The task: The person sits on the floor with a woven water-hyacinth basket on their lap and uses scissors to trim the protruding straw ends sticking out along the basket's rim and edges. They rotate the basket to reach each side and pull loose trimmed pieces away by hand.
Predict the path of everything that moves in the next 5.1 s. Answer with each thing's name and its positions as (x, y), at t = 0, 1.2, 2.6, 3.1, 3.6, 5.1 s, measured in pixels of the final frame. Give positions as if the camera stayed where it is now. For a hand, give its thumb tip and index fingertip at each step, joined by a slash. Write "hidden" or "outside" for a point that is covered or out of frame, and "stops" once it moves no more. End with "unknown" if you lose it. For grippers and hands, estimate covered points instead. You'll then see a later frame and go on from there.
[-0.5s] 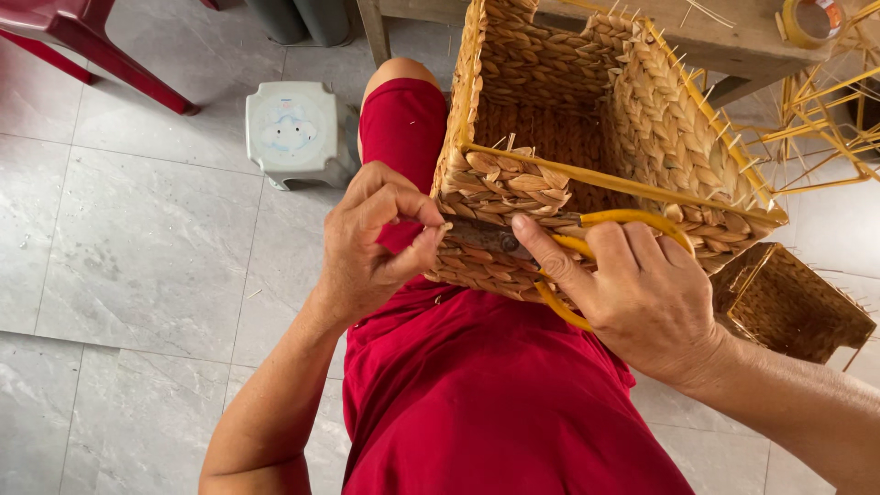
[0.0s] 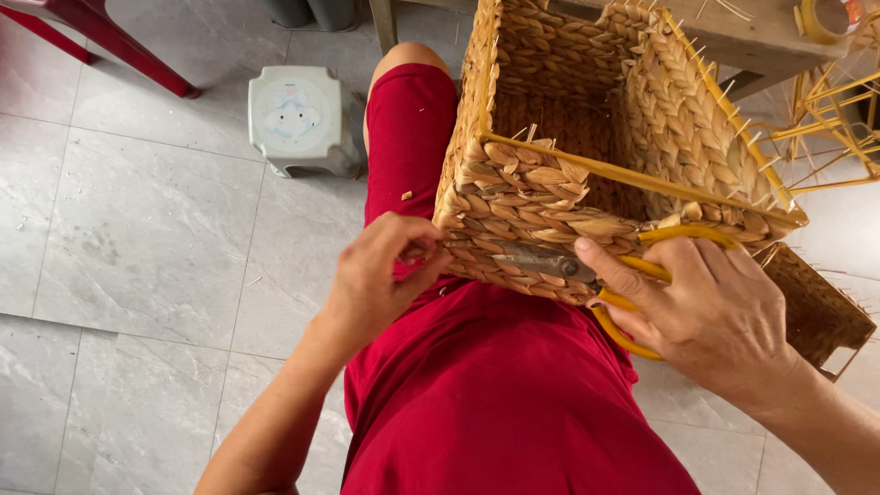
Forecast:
large woven basket with yellow rim: (605, 144) (611, 157) (554, 168) (592, 169) (605, 142) (630, 110)
yellow-handled scissors: (612, 272) (644, 286) (716, 302) (726, 268) (764, 232) (801, 174)
left hand: (438, 252)/(430, 235) (500, 240)/(498, 227) (422, 136)/(407, 83) (471, 47)/(503, 58) outside/(483, 25) outside
right hand: (615, 308)/(578, 245) (637, 319)/(624, 258) (698, 305)/(720, 278) (705, 275)/(716, 238) (733, 241)/(745, 208) (766, 189)/(773, 164)

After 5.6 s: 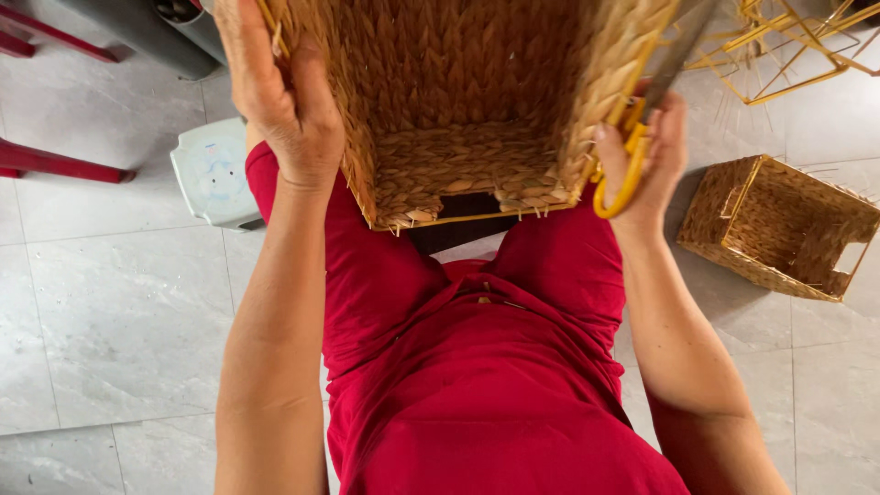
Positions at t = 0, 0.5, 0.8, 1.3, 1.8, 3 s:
large woven basket with yellow rim: (461, 89) (436, 47) outside (441, 75) (439, 76) (434, 81)
yellow-handled scissors: (641, 124) (625, 95) (595, 136) (525, 143) (473, 151) (481, 163)
left hand: (301, 38)/outside outside outside (450, 112)/(453, 120) (435, 105)/(437, 112) (444, 113)/(452, 117)
right hand: (604, 122)/(634, 96) (589, 107)/(617, 76) (563, 164)/(599, 100) (511, 177)/(514, 114) (466, 167)/(471, 126) (473, 187)/(484, 132)

